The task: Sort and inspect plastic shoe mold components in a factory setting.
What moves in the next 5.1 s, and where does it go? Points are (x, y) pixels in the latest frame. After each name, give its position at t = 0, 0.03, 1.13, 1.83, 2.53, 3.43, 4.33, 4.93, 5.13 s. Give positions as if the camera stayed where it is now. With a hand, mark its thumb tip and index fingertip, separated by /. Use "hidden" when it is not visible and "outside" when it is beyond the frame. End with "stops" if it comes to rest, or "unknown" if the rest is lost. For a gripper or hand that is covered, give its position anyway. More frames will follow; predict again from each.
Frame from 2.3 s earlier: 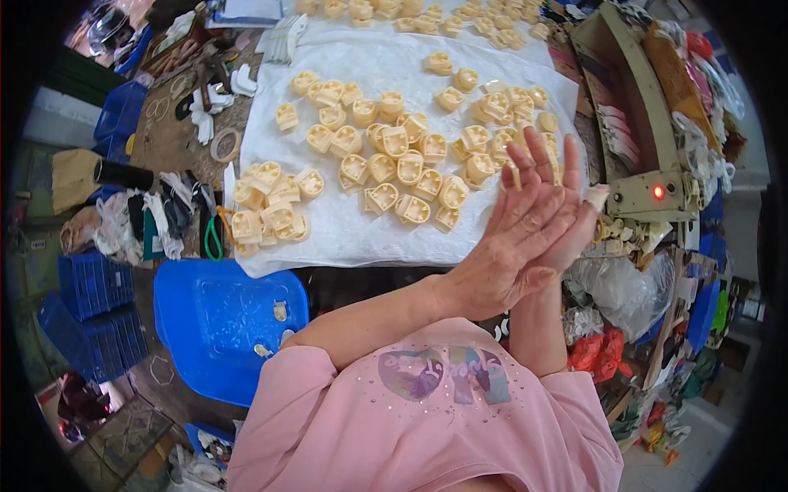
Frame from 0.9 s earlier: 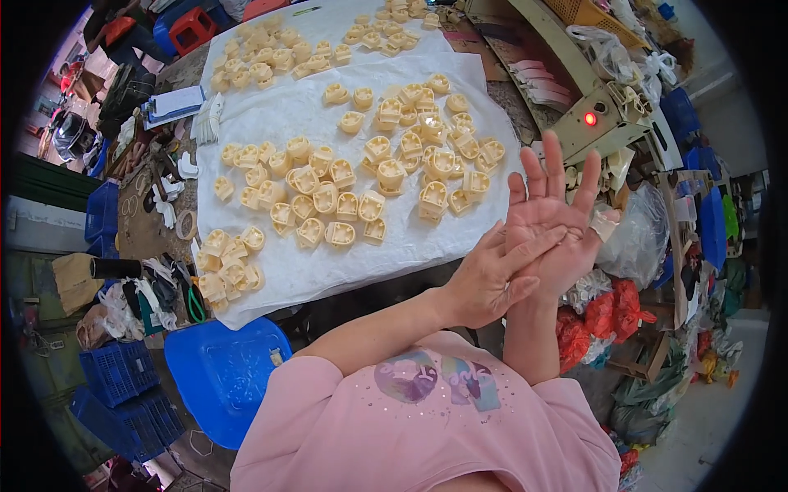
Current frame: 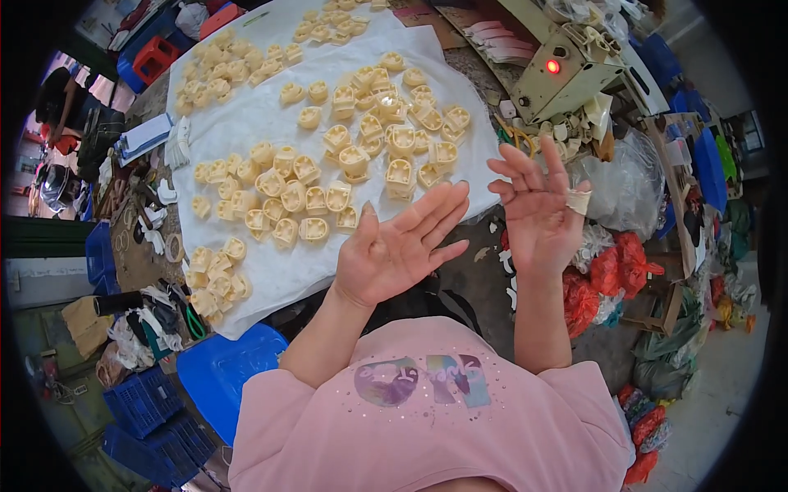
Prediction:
left hand: (368, 205)/(449, 184) (361, 207)/(443, 183) (421, 197)/(373, 145) (433, 238)/(407, 191) (221, 176)/(223, 108) (440, 261)/(415, 158) (353, 187)/(352, 151) (228, 210)/(265, 161) (258, 219)/(322, 184)
right hand: (591, 187)/(544, 133) (583, 186)/(533, 134) (403, 196)/(413, 143) (546, 166)/(393, 76) (327, 265)/(307, 186) (463, 86)/(423, 57) (385, 142)/(326, 136) (383, 171)/(350, 139) (358, 176)/(331, 152)

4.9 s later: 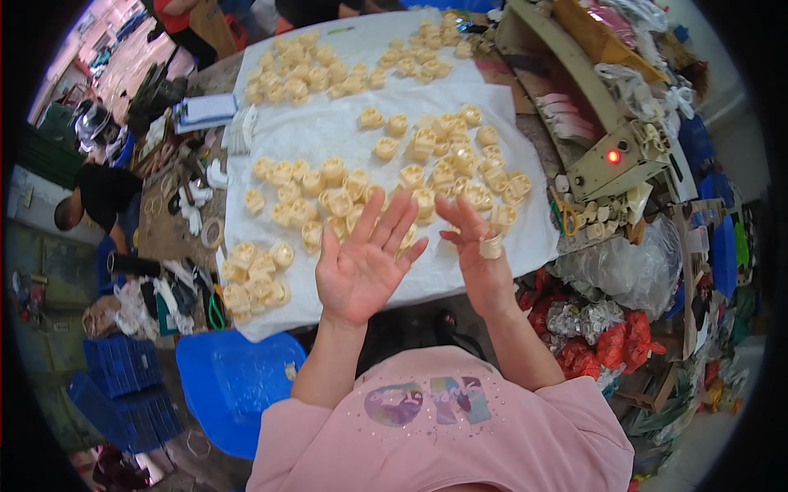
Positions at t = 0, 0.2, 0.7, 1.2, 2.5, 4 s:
left hand: (325, 224)/(378, 189) (363, 243)/(431, 228) (386, 254)/(444, 250) (376, 253)/(403, 212) (518, 299)/(531, 260) (259, 322)/(236, 306)
right hand: (490, 233)/(459, 193) (470, 232)/(444, 202) (444, 253)/(441, 244) (458, 251)/(458, 234) (582, 201)/(505, 156) (346, 288)/(338, 260)

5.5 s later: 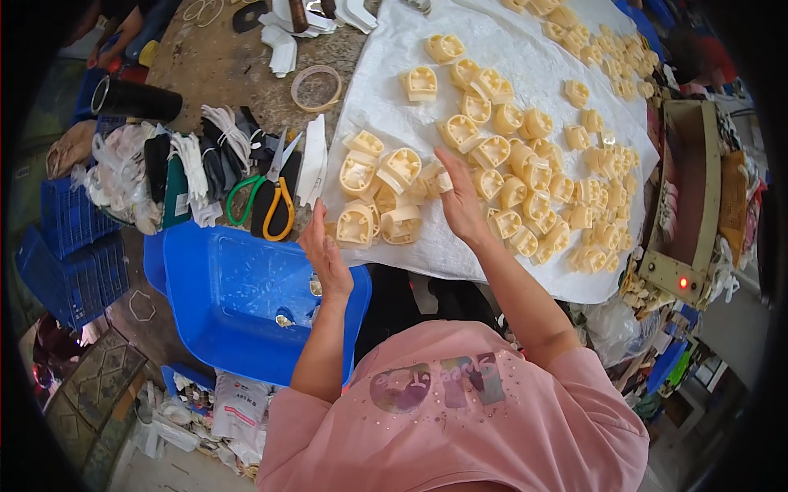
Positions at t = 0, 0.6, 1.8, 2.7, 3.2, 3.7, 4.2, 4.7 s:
bunch of cream plastic heels: (382, 194) (380, 196) (393, 206) (482, 220) (481, 212) (475, 207) (470, 202) (470, 202)
low cream plastic heel: hidden hidden (385, 140) (385, 140) (385, 140) (385, 140) (385, 140) (348, 137)
left hand: (328, 237)/(317, 202) (383, 221)/(343, 180) (382, 254)/(390, 205) (457, 259)/(474, 217) (458, 258)/(467, 194) (450, 247)/(440, 199) (414, 244)/(418, 198) (355, 150)/(342, 129)
right hand: (438, 178)/(438, 148) (393, 199)/(404, 166) (413, 202)/(426, 178) (513, 224)/(519, 208) (521, 221)/(539, 203) (507, 216)/(544, 199) (527, 227)/(543, 207) (552, 233)/(567, 214)

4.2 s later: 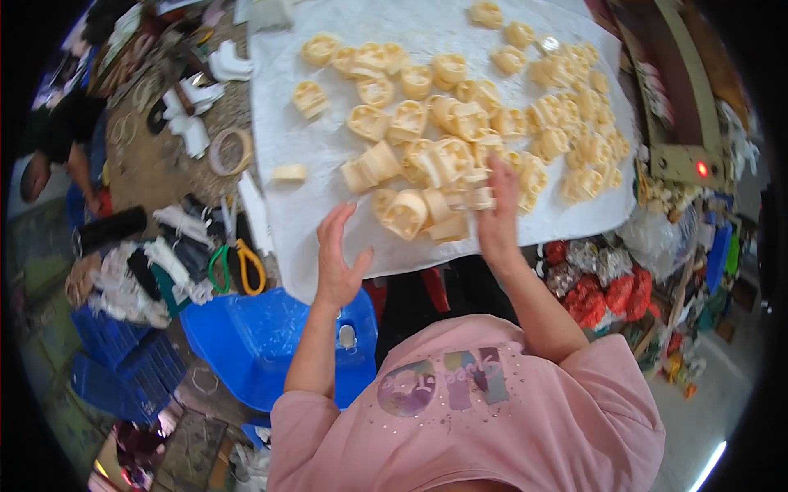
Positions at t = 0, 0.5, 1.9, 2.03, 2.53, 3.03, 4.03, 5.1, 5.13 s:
low cream plastic heel: (289, 173) (258, 188) hidden hidden hidden hidden hidden hidden hidden
red plastic stool: (431, 289) (431, 289) (431, 289) (431, 289) (431, 289) (431, 289) (431, 289) (480, 319) (481, 317)
left hand: (367, 253)/(350, 208) (278, 191)/(257, 180) (345, 300)/(343, 295) (362, 314)/(362, 313) (425, 321)/(423, 318) (452, 282)/(444, 255) (526, 306)/(539, 296) (528, 240)/(532, 236) (528, 240)/(532, 236)
right hand: (475, 185)/(488, 153) (514, 177)/(523, 147) (542, 165)/(540, 134) (562, 171)/(558, 143) (600, 189)/(594, 171) (629, 314)/(636, 281) (581, 327)/(586, 317) (427, 299)/(431, 295) (428, 295)/(431, 290)

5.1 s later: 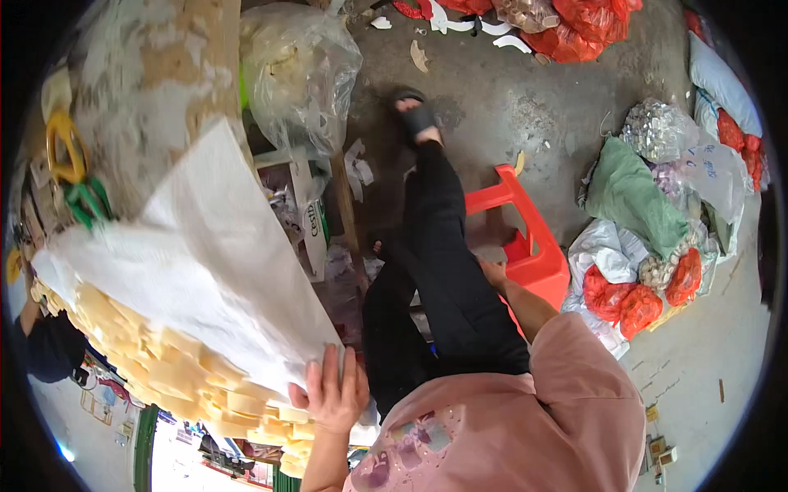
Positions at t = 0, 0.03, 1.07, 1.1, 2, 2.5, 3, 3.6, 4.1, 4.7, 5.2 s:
red plastic stool: (523, 246) (521, 242) (481, 178) (490, 164) hidden hidden hidden hidden hidden hidden hidden
left hand: (353, 368)/(349, 352) (352, 369)/(349, 354) (361, 368)/(360, 355) (364, 365)/(362, 352) (348, 466)/(317, 452) (356, 488)/(320, 472) (366, 447)/(338, 434) (370, 386)/(348, 384) (365, 397)/(355, 380) (364, 390)/(344, 380) (348, 413)/(309, 420)
right hand: (472, 272)/(474, 251) (467, 269)/(469, 249) (461, 183)/(456, 170) (467, 170)/(461, 158) (408, 425)/(382, 439) (422, 474)/(371, 429) (321, 465)/(289, 474) unknown

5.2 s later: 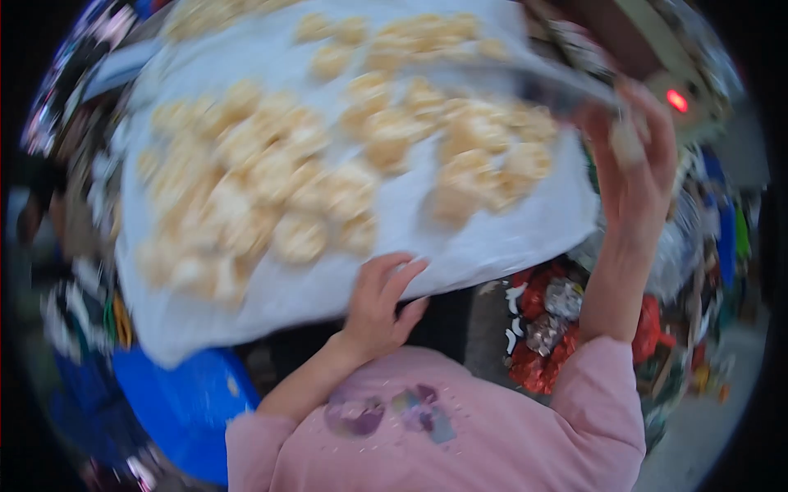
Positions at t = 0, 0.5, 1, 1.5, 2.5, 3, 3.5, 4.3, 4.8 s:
curved white strips: (542, 81) (279, 323) (301, 311) (314, 290) stops
green and yellow scissors: (119, 320) (119, 320) (119, 320) (119, 320) (207, 351) (425, 291) (441, 226) (445, 266) (445, 266)
cream plastic heel: (357, 234) (357, 234) (357, 234) (357, 234) (357, 234) (357, 234) (357, 234) (359, 235) (386, 230)
cream plastic heel: hidden hidden hidden hidden (242, 221) (242, 221) (242, 221) (236, 218) (230, 112)
left hand: (425, 304)/(421, 260) (270, 315)/(273, 298) (291, 319)/(263, 290) (184, 337)/(171, 328) (228, 406)/(166, 326) (442, 363)/(418, 281) (291, 267)/(291, 253) (301, 259)/(297, 248) (263, 155)/(267, 139)
right hand: (626, 130)/(617, 86) (367, 314)/(346, 296) (366, 299)/(328, 290) (394, 273)/(371, 261) (309, 391)/(302, 347) (431, 296)/(452, 242) (455, 254)/(452, 222) (391, 253)/(377, 241) (427, 243)/(404, 234)

